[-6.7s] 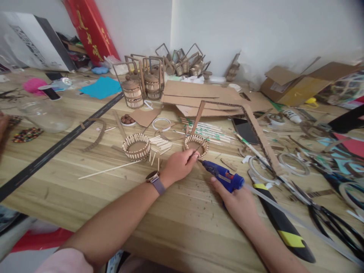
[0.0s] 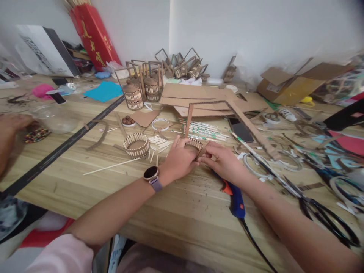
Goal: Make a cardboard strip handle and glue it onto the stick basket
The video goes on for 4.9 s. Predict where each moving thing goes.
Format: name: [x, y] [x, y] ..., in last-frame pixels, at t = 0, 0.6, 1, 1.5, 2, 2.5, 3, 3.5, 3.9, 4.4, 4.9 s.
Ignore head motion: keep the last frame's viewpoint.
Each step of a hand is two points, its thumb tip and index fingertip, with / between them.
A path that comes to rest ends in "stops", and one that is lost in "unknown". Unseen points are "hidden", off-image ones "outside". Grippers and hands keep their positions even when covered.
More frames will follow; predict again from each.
short cardboard strip: [201, 151] [198, 170] [197, 170] [197, 171] [197, 171] [197, 171] [197, 172] [199, 172] [199, 167] [204, 168] [211, 166]
round stick basket: [194, 148] [192, 159] [191, 158] [191, 158] [190, 158] [191, 158] [190, 157] [190, 157] [187, 151] stops
long bent cardboard strip: [227, 102] [232, 127] [237, 127] [237, 130] [237, 133] [238, 132] [237, 130] [237, 129] [217, 130] [206, 127] [218, 134]
left hand: [198, 162]/[195, 162] [194, 178]/[191, 174] [196, 176]/[192, 173] [196, 176]/[192, 174] [195, 174]/[192, 174] [195, 175]/[191, 174] [199, 174]/[192, 176] [200, 179]/[195, 172] [200, 167]/[205, 164] [197, 171]/[209, 164] [209, 170]/[218, 162]
right hand: [199, 157]/[203, 162] [199, 172]/[197, 172] [199, 170]/[198, 172] [198, 169]/[198, 172] [198, 167]/[197, 172] [199, 167]/[197, 172] [198, 169]/[197, 172] [276, 155]/[264, 158] [237, 193]/[235, 186] [204, 172]/[203, 174] [216, 165]/[213, 170]

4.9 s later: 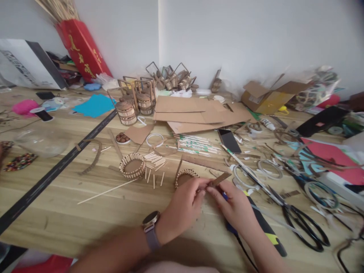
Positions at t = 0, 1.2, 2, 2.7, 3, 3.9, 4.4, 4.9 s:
blue hot glue gun: [226, 199] [226, 199] [226, 199] [226, 199] [227, 200] [253, 208] [239, 204] [231, 197]
short cardboard strip: [205, 187] [207, 185] [207, 184] [199, 179] stops
long bent cardboard strip: [209, 166] [209, 167] [208, 167] [196, 160] [197, 160] [198, 162] [209, 149] [209, 149]
left hand: [203, 192]/[211, 183] [208, 187]/[215, 189] [206, 187]/[213, 189] [198, 180]/[203, 178] [198, 179]/[201, 176] [199, 180]/[201, 178] [196, 179]/[200, 177] [195, 179]/[200, 178]
right hand: [209, 186]/[207, 190] [212, 186]/[210, 187] [210, 187]/[207, 187] [231, 205]/[231, 207] [222, 210]/[229, 211] [244, 211]/[240, 216] [234, 201]/[225, 208] [228, 189]/[220, 204]

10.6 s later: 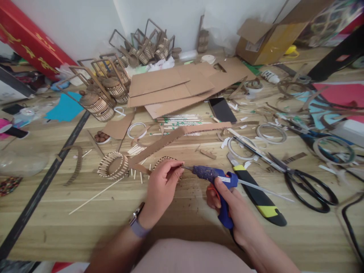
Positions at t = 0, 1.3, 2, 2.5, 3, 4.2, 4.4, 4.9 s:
blue hot glue gun: [221, 184] [220, 184] [220, 184] [222, 185] [223, 184] [213, 186] stops
long bent cardboard strip: [181, 131] [181, 131] [181, 131] [181, 131] [181, 131] [181, 131] [184, 137] [180, 151]
right hand: [215, 175]/[216, 195] [215, 176]/[211, 190] [213, 176]/[214, 195] [213, 176]/[214, 196] [212, 177]/[213, 193] [248, 135]/[241, 110] [218, 141]/[207, 134] [191, 169]/[187, 167]

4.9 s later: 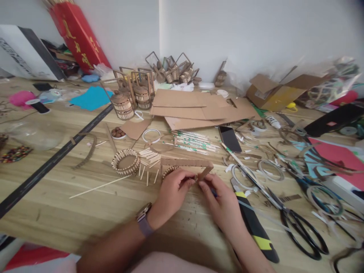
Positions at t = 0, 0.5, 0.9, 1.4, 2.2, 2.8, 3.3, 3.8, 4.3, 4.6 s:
left hand: [192, 179]/[199, 177] [191, 180]/[199, 177] [192, 180]/[199, 177] [192, 180]/[199, 178] [191, 182]/[203, 179] [196, 189]/[196, 182] [195, 184]/[194, 186] [194, 181]/[198, 179] [194, 181]/[201, 179] [195, 182]/[204, 179]
right hand: [201, 182]/[196, 180] [198, 183]/[193, 177] [198, 182]/[193, 176] [198, 183]/[193, 178] [198, 184]/[193, 180] [195, 189]/[193, 186] [193, 189]/[191, 183] [194, 182]/[192, 182] stops

